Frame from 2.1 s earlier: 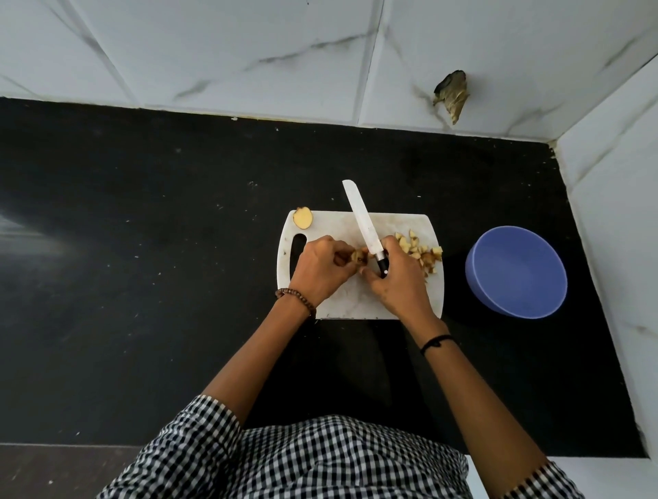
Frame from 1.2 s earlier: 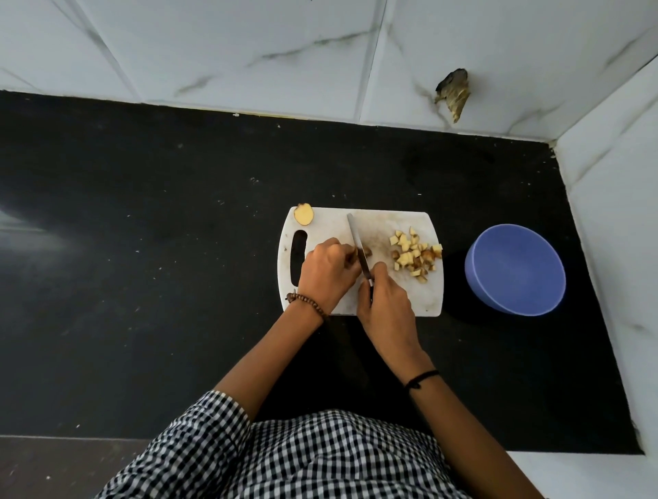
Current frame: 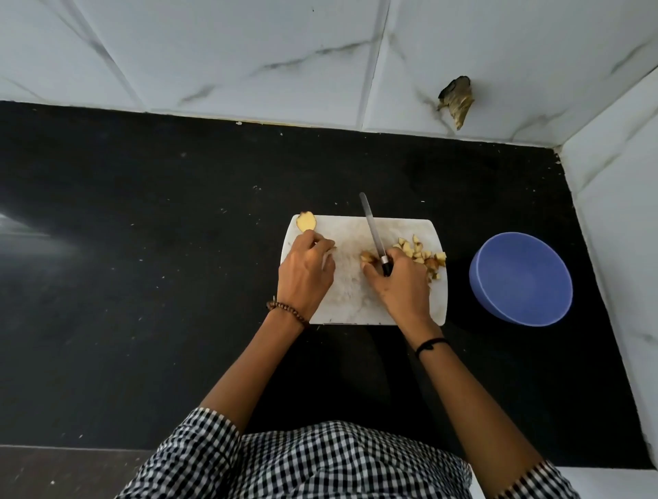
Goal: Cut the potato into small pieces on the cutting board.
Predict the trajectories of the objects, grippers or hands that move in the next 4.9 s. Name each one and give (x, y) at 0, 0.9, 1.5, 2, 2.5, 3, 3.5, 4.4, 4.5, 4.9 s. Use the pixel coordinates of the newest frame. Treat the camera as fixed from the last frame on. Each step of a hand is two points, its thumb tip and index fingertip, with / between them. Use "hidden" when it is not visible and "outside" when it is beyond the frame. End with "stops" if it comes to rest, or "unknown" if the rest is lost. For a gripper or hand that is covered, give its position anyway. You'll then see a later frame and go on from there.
kitchen knife with black handle: (376, 240) (384, 263) (380, 267) (383, 268) (379, 267) (376, 268) (371, 261) (388, 302) (390, 304) (412, 292)
left hand: (330, 255)/(331, 245) (370, 266)/(367, 259) (364, 261)/(368, 255) (366, 260)/(367, 255) (362, 260)/(367, 256) (360, 259)/(368, 257) (361, 260)/(365, 260) (363, 263)/(366, 257) (363, 262)/(367, 257) (353, 260)/(366, 244)
right hand: (363, 261)/(377, 260) (387, 281)/(391, 260) (381, 289)/(389, 259) (383, 291)/(392, 261) (380, 295)/(391, 262) (375, 303)/(388, 266) (370, 291)/(385, 257) (392, 327)/(397, 289) (396, 327)/(397, 290) (406, 312)/(418, 323)

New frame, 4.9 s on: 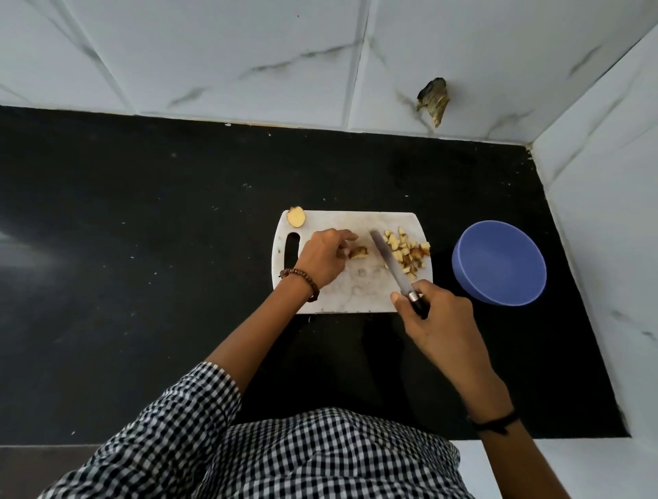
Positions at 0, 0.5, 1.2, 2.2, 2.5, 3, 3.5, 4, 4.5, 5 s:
kitchen knife with black handle: (399, 276) (379, 230) (372, 231) (366, 254) (364, 254) (359, 249) (360, 255) (375, 283) (387, 300) (377, 273)
left hand: (343, 251)/(354, 236) (347, 251)/(362, 241) (356, 253)/(353, 242) (351, 250)/(350, 248) (351, 249)/(351, 245) (351, 250)/(349, 251) (349, 253)/(346, 252) (350, 251)/(346, 253) (352, 249)/(347, 249) (351, 253)/(350, 247)
right hand: (394, 294)/(405, 305) (350, 258)/(376, 243) (368, 249)/(376, 247) (369, 271)/(378, 243) (368, 276)/(378, 243) (365, 272)/(372, 239) (363, 276)/(371, 245) (381, 300)/(386, 276) (394, 316)/(398, 292) (380, 285)/(379, 280)

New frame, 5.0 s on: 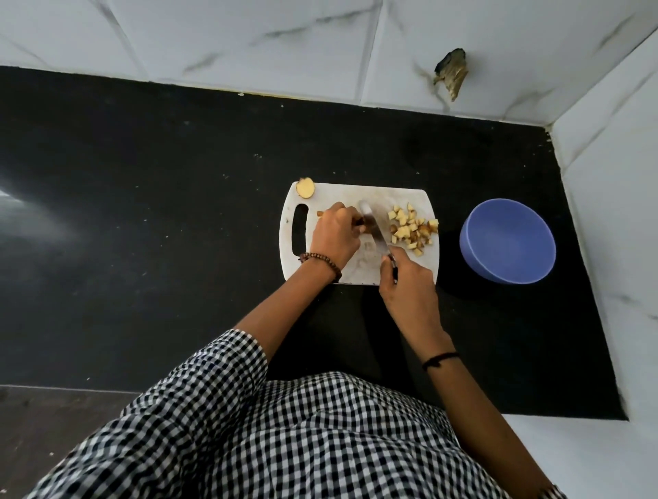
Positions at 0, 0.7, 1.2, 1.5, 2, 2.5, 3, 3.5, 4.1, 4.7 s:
kitchen knife with black handle: (382, 245) (381, 245) (391, 239) (386, 244) (389, 236) (393, 242) (380, 248) (395, 235) (377, 242) (367, 238)
small potato wedge: (321, 214) (321, 214) (321, 214) (321, 214) (321, 214) (326, 216) (332, 217) (338, 219) (342, 231) (350, 225)
left hand: (358, 226)/(358, 220) (357, 227)/(356, 222) (356, 224)/(356, 220) (354, 232)/(353, 214) (362, 233)/(364, 213) (340, 220)/(344, 203) (323, 216)/(323, 207) (345, 222)/(346, 211) (345, 234)/(338, 217) (349, 228)/(351, 220)
right hand: (385, 256)/(384, 252) (386, 259)/(383, 253) (394, 253)/(395, 242) (390, 258)/(388, 255) (390, 252)/(391, 254) (396, 258)/(396, 264) (383, 264)/(386, 273) (396, 253)/(394, 258) (381, 259)/(380, 264) (371, 250)/(370, 254)

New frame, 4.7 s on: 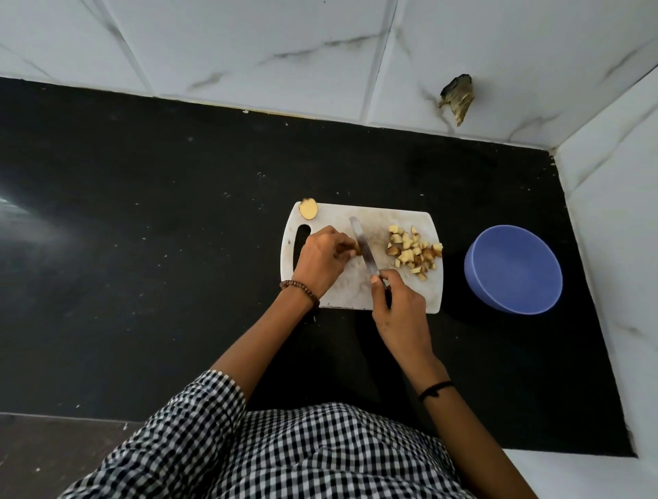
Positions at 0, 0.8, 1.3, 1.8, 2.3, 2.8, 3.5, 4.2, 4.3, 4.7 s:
kitchen knife with black handle: (371, 263) (365, 257) (370, 277) (387, 286) (370, 264) (365, 257) (380, 290) (391, 274) stops
right hand: (375, 277)/(373, 280) (367, 268)/(374, 252) (376, 296)/(381, 277) (394, 308)/(394, 291) (377, 278)/(377, 272) (372, 270)/(374, 253) (388, 310)/(393, 290) (396, 293)/(397, 285) (388, 291)/(388, 286) (393, 289)/(392, 292)

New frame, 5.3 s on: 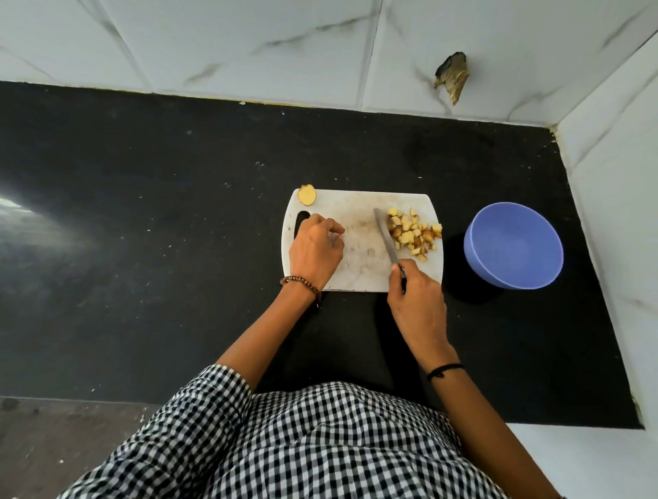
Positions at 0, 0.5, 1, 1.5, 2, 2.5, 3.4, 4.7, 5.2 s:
kitchen knife with black handle: (392, 252) (395, 252) (371, 222) (374, 227) (381, 228) (377, 236) (370, 229) (357, 224) (368, 250)
round potato half: (306, 194) (306, 194) (324, 206) (343, 218) (360, 232) (354, 235) (356, 230) (356, 229) (362, 234)
left hand: (335, 234)/(340, 232) (347, 242)/(350, 236) (322, 203)/(311, 180) (351, 229)/(343, 197) (358, 223)/(356, 211) (348, 234)/(354, 219) (358, 235)/(354, 222) (348, 232)/(351, 228) (352, 236)/(352, 234)
right hand: (396, 267)/(397, 269) (400, 269)/(400, 272) (372, 235)/(375, 242) (371, 240)/(374, 254) (377, 244)/(386, 238) (375, 253)/(383, 249) (373, 249)/(371, 256) (355, 245)/(361, 231) (371, 272)/(374, 264)

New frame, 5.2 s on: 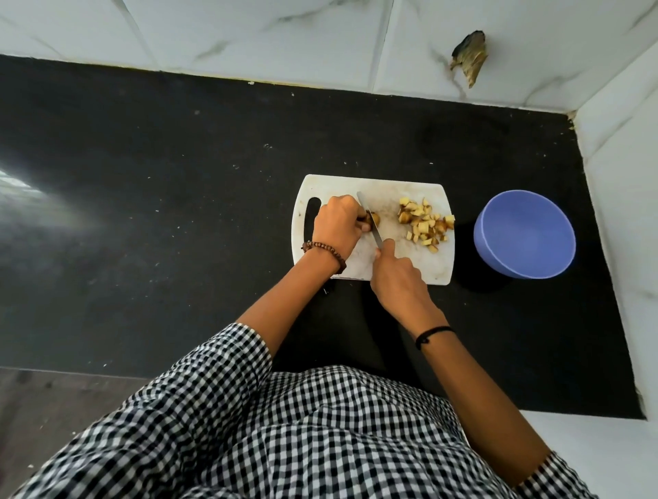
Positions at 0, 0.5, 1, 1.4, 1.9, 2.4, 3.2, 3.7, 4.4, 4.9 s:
kitchen knife with black handle: (376, 236) (391, 263) (407, 263) (395, 200) (390, 181) (391, 185) (390, 190) (411, 199) (381, 228) (378, 222)
left hand: (360, 222)/(360, 220) (362, 223)/(362, 219) (370, 230)/(364, 212) (370, 229)/(364, 214) (356, 218)/(360, 208) (356, 228)/(370, 209) (354, 205)/(357, 188) (372, 234)/(368, 208) (370, 228)/(368, 225) (365, 229)/(366, 229)
right hand: (379, 258)/(381, 250) (393, 279)/(395, 286) (402, 275)/(408, 288) (376, 246)/(394, 226) (366, 225)/(388, 213) (368, 228)/(392, 211) (368, 227)/(391, 216) (394, 221)/(402, 220) (384, 248)/(385, 250) (378, 246)/(393, 218)

